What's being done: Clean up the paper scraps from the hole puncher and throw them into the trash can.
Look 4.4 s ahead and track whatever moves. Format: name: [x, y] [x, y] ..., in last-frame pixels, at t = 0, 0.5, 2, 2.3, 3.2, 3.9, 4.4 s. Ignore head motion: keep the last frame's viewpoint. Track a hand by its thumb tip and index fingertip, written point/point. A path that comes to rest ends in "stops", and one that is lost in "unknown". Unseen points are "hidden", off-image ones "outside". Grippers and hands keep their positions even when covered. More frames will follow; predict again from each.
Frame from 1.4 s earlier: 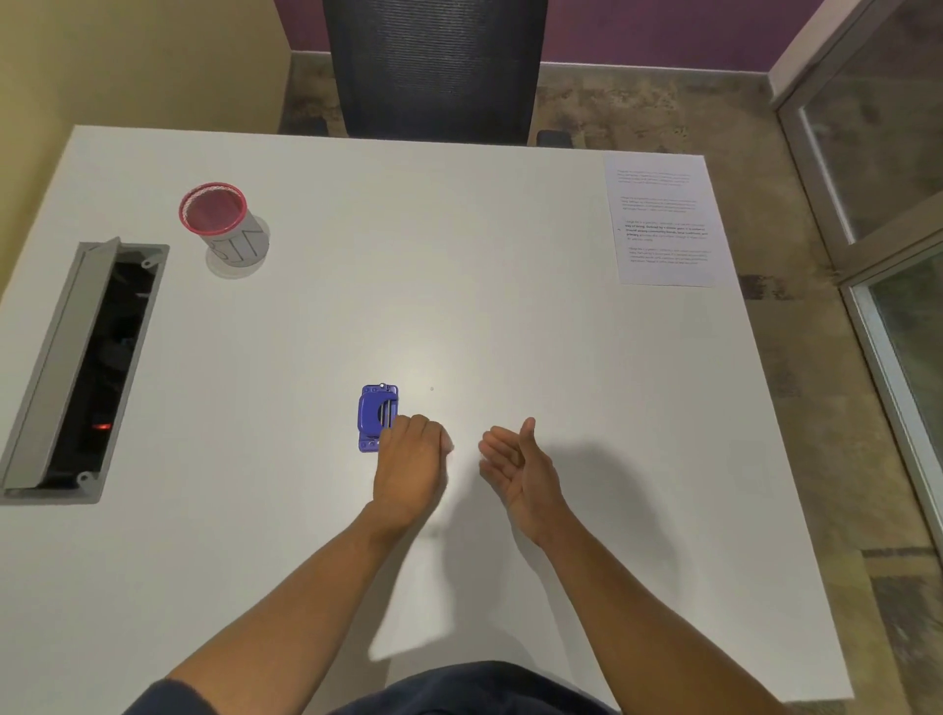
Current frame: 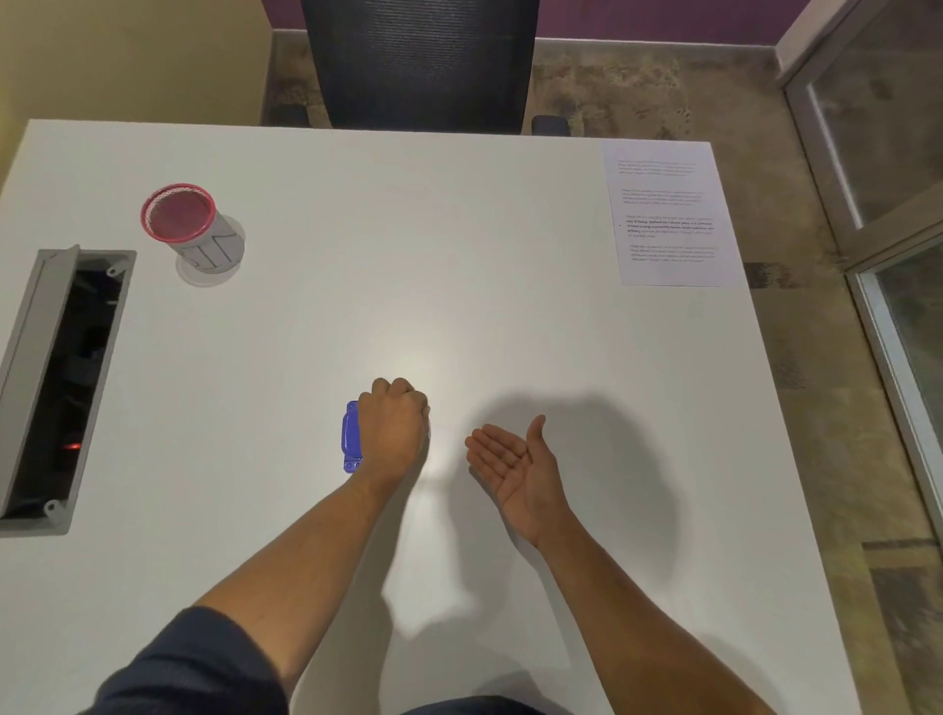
blue hole puncher: [355, 436] [355, 436] [364, 436] [361, 435] [223, 350] [213, 323] [189, 309]
tiny white paper scraps: hidden hidden [474, 455] [455, 449] [278, 275] hidden hidden
left hand: [412, 405]/[418, 413] [392, 429]/[403, 426] [348, 428]/[349, 415] [349, 433]/[348, 418] [200, 348]/[207, 329] [198, 319]/[196, 311] [239, 315]/[224, 301]
right hand: [532, 416]/[482, 435] [536, 417]/[484, 434] [510, 419]/[456, 439] [487, 409]/[436, 432] [284, 222]/[250, 259] [125, 133]/[146, 150] [209, 204]/[226, 169]

